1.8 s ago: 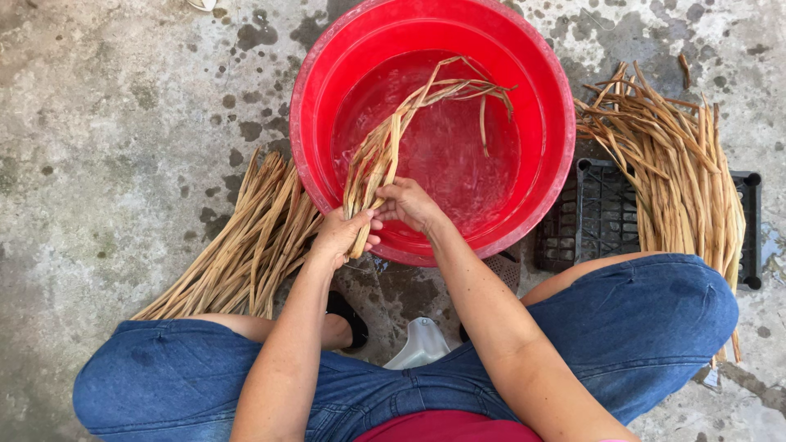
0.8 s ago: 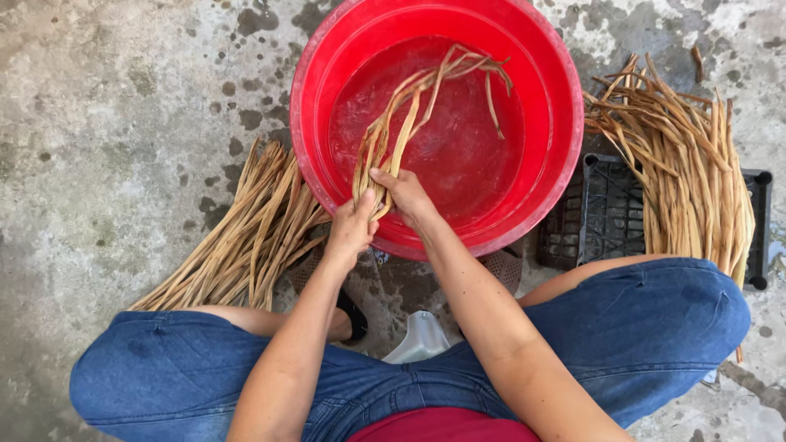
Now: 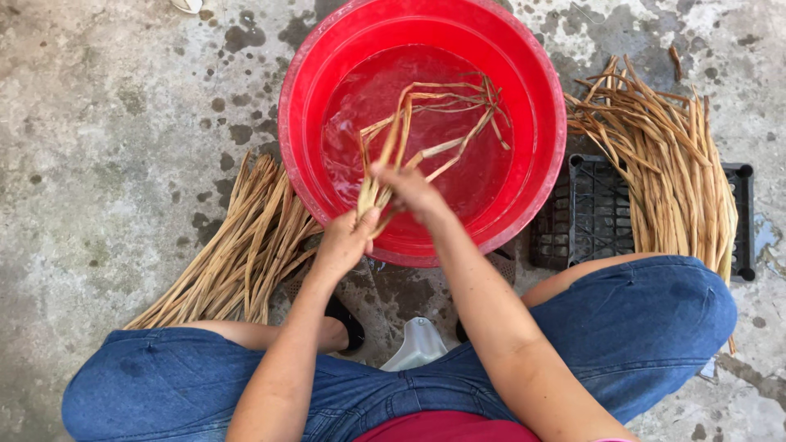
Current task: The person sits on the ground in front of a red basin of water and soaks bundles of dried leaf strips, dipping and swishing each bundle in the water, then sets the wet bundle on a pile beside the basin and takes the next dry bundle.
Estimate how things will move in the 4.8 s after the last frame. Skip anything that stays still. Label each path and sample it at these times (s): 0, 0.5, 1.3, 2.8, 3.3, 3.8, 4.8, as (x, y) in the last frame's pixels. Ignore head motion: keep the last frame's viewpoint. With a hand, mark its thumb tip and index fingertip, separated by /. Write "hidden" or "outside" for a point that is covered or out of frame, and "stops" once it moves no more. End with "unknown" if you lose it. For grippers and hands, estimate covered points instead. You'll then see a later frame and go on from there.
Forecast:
bundle of dried leaf strips: (399, 147) (414, 187) (396, 184) (400, 123) (400, 103) (368, 123) (671, 31)
left hand: (374, 211)/(377, 225) (360, 227)/(357, 234) (324, 206)/(336, 197) (416, 166)/(414, 174) (384, 89)/(380, 89) (422, 176)/(408, 173) outside
right hand: (385, 158)/(386, 182) (486, 132)/(484, 136) (481, 136)/(471, 136) (394, 225)/(396, 228) (447, 158)/(455, 136) (390, 225)/(390, 228) (768, 204)/(748, 193)

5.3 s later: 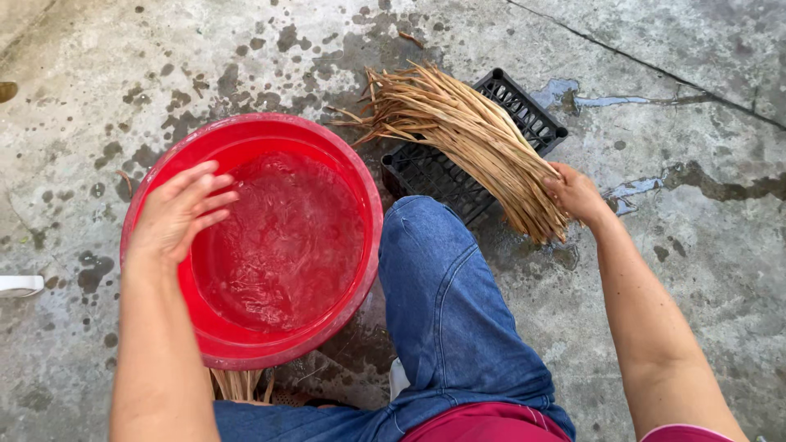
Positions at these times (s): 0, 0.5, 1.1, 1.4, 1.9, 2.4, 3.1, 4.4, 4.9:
bundle of dried leaf strips: hidden hidden hidden hidden hidden hidden hidden (212, 429) outside
left hand: (211, 179)/(214, 166) (118, 280)/(105, 269) (127, 288)/(113, 271) (129, 295)/(114, 278) (131, 293)/(117, 276) (133, 296)/(120, 276) (125, 308)/(108, 287) (250, 423)/(193, 420) (217, 439)/(195, 430)
right hand: (545, 181)/(544, 168) (492, 148)/(497, 118) (304, 209)/(293, 191) (304, 202)/(294, 184) (306, 200)/(295, 183) (305, 200)/(294, 183) (308, 199)/(297, 182) (337, 174)/(331, 161) (334, 170)/(329, 156)

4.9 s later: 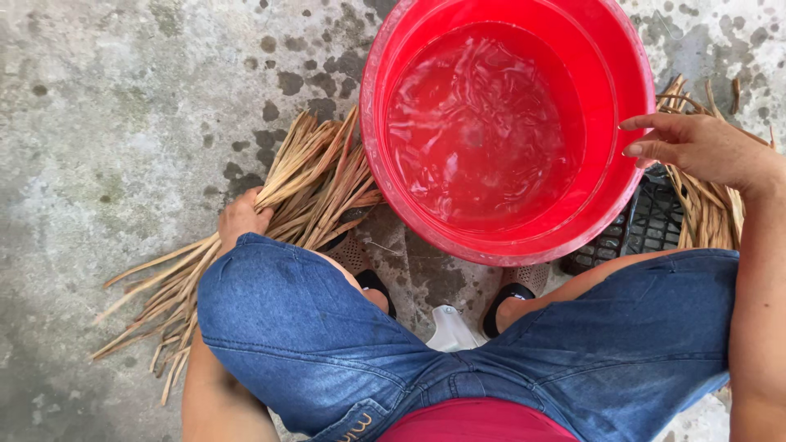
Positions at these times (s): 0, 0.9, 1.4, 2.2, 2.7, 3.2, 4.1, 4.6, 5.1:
bundle of dried leaf strips: (255, 206) (206, 138) (372, 9) (491, 102) (486, 99) (484, 102) (501, 157) (562, 105) (491, 131)
left hand: (271, 211)/(261, 186) (221, 166)/(210, 136) (540, 80)/(569, 50) (483, 148)/(463, 144) (467, 142)/(470, 153) (472, 136)/(484, 150) (476, 203)/(468, 213) (438, 174)/(440, 175) (449, 182)/(451, 180)
right hand: (634, 150)/(630, 128) (606, 142)/(619, 81) (490, 129)/(516, 64) (483, 142)/(488, 135) (472, 143)/(466, 138) (477, 153)/(463, 150) (514, 130)/(506, 133) (630, 96)/(654, 40) (515, 131)/(502, 136)

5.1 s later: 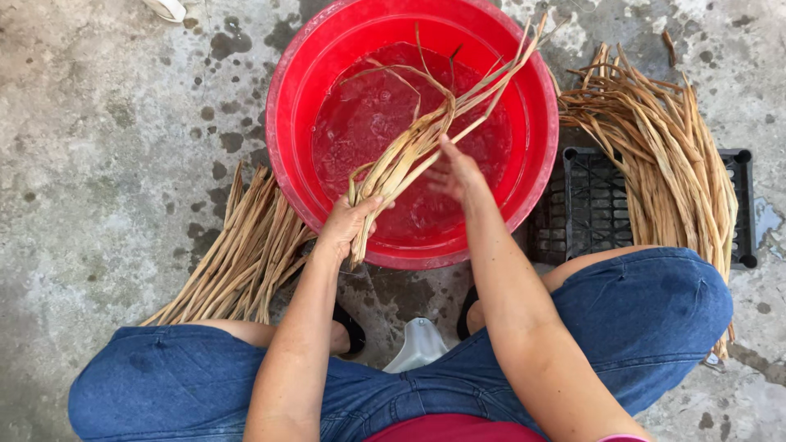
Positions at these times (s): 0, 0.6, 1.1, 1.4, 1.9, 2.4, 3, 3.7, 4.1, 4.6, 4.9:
bundle of dried leaf strips: (418, 141) (426, 131) (422, 153) (423, 137) (430, 149) (425, 144) (393, 182) (379, 194) (290, 105) (378, 142) (392, 143)
left hand: (380, 198)/(385, 196) (376, 194)/(382, 197) (392, 190)/(385, 200) (425, 211)/(422, 187) (422, 202)/(413, 185) (415, 210)/(397, 197) (350, 215)/(344, 207) (335, 220)/(334, 215) (262, 159)/(263, 167) (386, 188)/(377, 193) (408, 191)/(410, 192)
right hand: (444, 136)/(440, 142) (434, 123)/(437, 99) (455, 151)/(456, 164) (414, 157)/(407, 157) (451, 127)/(453, 125) (419, 133)/(419, 130) (473, 97)/(468, 99) (420, 134)/(412, 139) (511, 105)/(511, 102) (444, 163)/(444, 165) (403, 171)/(405, 174)

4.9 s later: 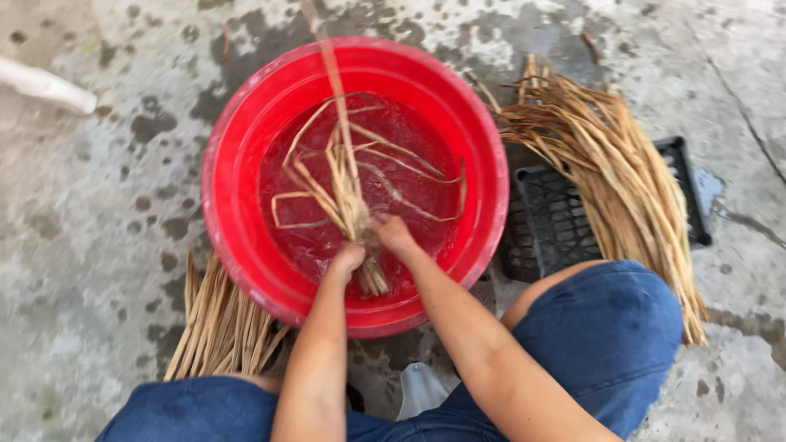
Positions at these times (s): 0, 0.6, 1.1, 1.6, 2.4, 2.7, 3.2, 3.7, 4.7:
bundle of dried leaf strips: (348, 190) (318, 195) (288, 199) (307, 208) (276, 221) (299, 226) (241, 243) (306, 244) (297, 261)
left hand: (374, 236)/(377, 235) (314, 242)/(307, 257) (241, 250)/(233, 276) (288, 250)/(278, 271) (250, 261)/(243, 271) (279, 268)/(269, 294) (210, 279)/(202, 314) (297, 287)/(284, 312) (282, 304)/(281, 307)
right hand: (364, 216)/(367, 216) (351, 189)/(347, 205) (409, 176)/(403, 184) (307, 211)/(308, 225) (316, 211)/(307, 236) (318, 210)/(323, 224) (448, 168)/(438, 169) (323, 221)/(322, 229) (332, 209)/(329, 228)

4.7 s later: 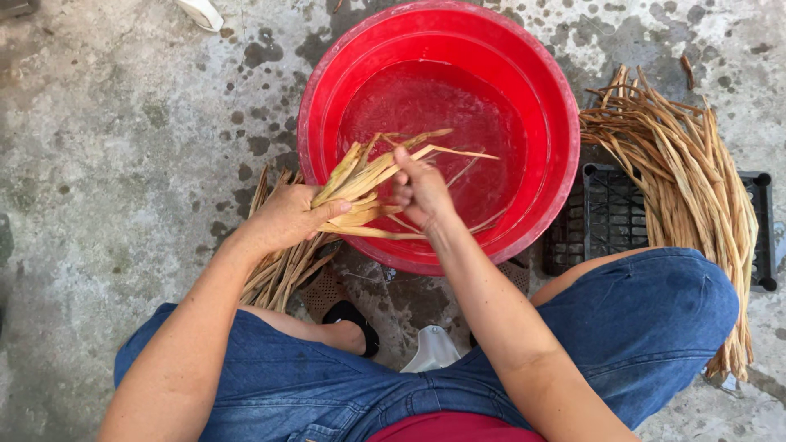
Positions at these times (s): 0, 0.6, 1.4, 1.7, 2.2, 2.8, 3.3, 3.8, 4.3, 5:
bundle of dried leaf strips: (366, 182) (348, 180) (363, 204) (358, 206) (364, 194) (341, 198) (377, 215) (350, 205) (365, 208) (338, 112)
left hand: (349, 207)/(342, 216) (321, 202)/(317, 201) (337, 220)/(325, 230) (325, 217)/(314, 217) (333, 220)/(335, 206) (309, 212)/(309, 206) (346, 238)/(326, 249) (315, 216)/(306, 219) (348, 244)/(326, 234) (291, 130)/(297, 140)
right hand: (406, 148)/(399, 164) (446, 141)/(430, 155) (441, 149)/(435, 161) (514, 152)/(501, 156) (386, 159)/(379, 174) (499, 146)/(485, 154) (425, 158)/(416, 171) (470, 141)/(452, 152) (358, 189)/(356, 205) (536, 145)/(528, 145)

